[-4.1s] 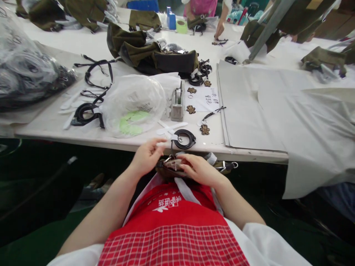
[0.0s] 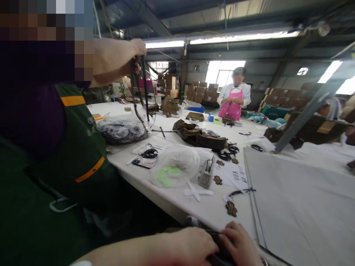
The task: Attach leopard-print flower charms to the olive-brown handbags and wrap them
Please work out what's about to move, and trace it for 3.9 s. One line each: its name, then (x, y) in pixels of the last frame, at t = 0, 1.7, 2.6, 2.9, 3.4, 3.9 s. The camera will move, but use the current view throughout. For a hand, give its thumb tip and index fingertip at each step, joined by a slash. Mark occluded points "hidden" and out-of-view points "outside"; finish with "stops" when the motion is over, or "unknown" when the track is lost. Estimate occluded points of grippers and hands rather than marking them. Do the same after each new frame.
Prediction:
olive-brown handbag: (214, 250) (204, 250) (198, 256) (200, 255) (206, 259) (199, 255)
leopard-print flower charm with braided cord: hidden hidden (228, 238) (228, 238) (228, 238) (234, 255)
left hand: (210, 261)/(215, 256) (204, 222)/(201, 221) (174, 217)/(167, 205) (190, 226)/(189, 223) (191, 220)/(187, 218) (185, 221)/(178, 221)

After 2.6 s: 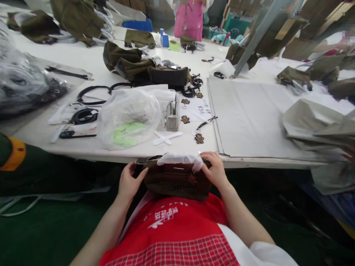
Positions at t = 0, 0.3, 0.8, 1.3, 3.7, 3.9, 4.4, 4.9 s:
olive-brown handbag: (176, 181) (177, 181) (183, 180) (178, 179) (165, 178) stops
leopard-print flower charm with braided cord: (192, 178) (192, 178) (192, 178) (203, 178) (181, 178) stops
left hand: (147, 168)/(136, 162) (163, 171)/(164, 166) (164, 164)/(161, 163) (160, 166)/(154, 168) unknown
right hand: (200, 162)/(199, 160) (208, 159)/(203, 158) (224, 162)/(221, 161) (200, 175)/(205, 175) (212, 152)/(209, 149) (213, 151)/(209, 149) (217, 153)/(211, 152) (210, 145)/(205, 136)

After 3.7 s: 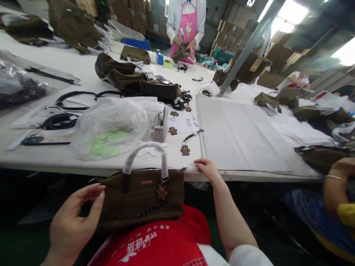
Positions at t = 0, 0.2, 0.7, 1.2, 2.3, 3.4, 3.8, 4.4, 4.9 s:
right hand: (197, 165)/(194, 162) (198, 164)/(194, 162) (202, 166)/(197, 165) (195, 157)/(191, 148) (156, 214)/(152, 218) (170, 189)/(170, 194) (170, 188)/(171, 195) (174, 192)/(175, 198) (165, 199)/(166, 206)

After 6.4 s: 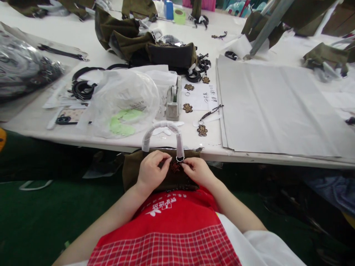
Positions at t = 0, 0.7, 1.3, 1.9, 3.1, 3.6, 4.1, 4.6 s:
leopard-print flower charm with braided cord: (175, 168) (182, 166) (181, 167) (180, 166) (174, 169) (168, 170) (170, 170) (172, 169)
left hand: (170, 159)/(171, 159) (179, 165)/(180, 162) (178, 163)/(179, 163) (175, 165)/(176, 163) (177, 164)/(178, 164) (174, 165)/(177, 162) (175, 164)/(177, 162) (176, 158)/(175, 164)
right hand: (182, 166)/(183, 172) (187, 164)/(186, 171) (185, 162)/(184, 169) (183, 162)/(183, 169) (182, 164)/(182, 167) (186, 165)/(185, 169) (185, 165)/(185, 169) (179, 165)/(179, 166)

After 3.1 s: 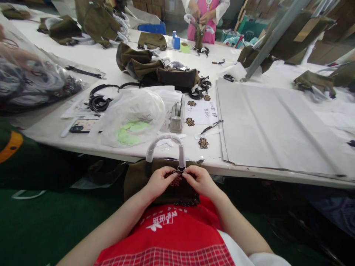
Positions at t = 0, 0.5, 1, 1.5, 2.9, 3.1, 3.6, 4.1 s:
right hand: (184, 175)/(184, 179) (188, 176)/(187, 180) (186, 177)/(186, 180) (181, 176)/(181, 178) (185, 172)/(182, 171) stops

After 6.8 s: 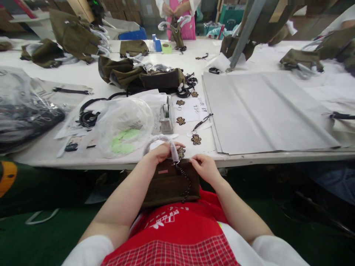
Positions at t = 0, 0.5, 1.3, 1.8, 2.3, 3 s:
leopard-print flower charm with braided cord: (181, 153) (185, 159) (186, 167) (183, 170) (180, 178) (173, 182)
left hand: (183, 149)/(182, 149) (178, 149)/(177, 148) (178, 172)/(177, 174) (179, 170)/(177, 173) (180, 172)/(178, 170) (175, 176)/(177, 173)
right hand: (191, 160)/(191, 164) (189, 160)/(191, 164) (193, 178)/(196, 183) (194, 170)/(195, 174) (186, 172)/(188, 176) (194, 168)/(198, 172)

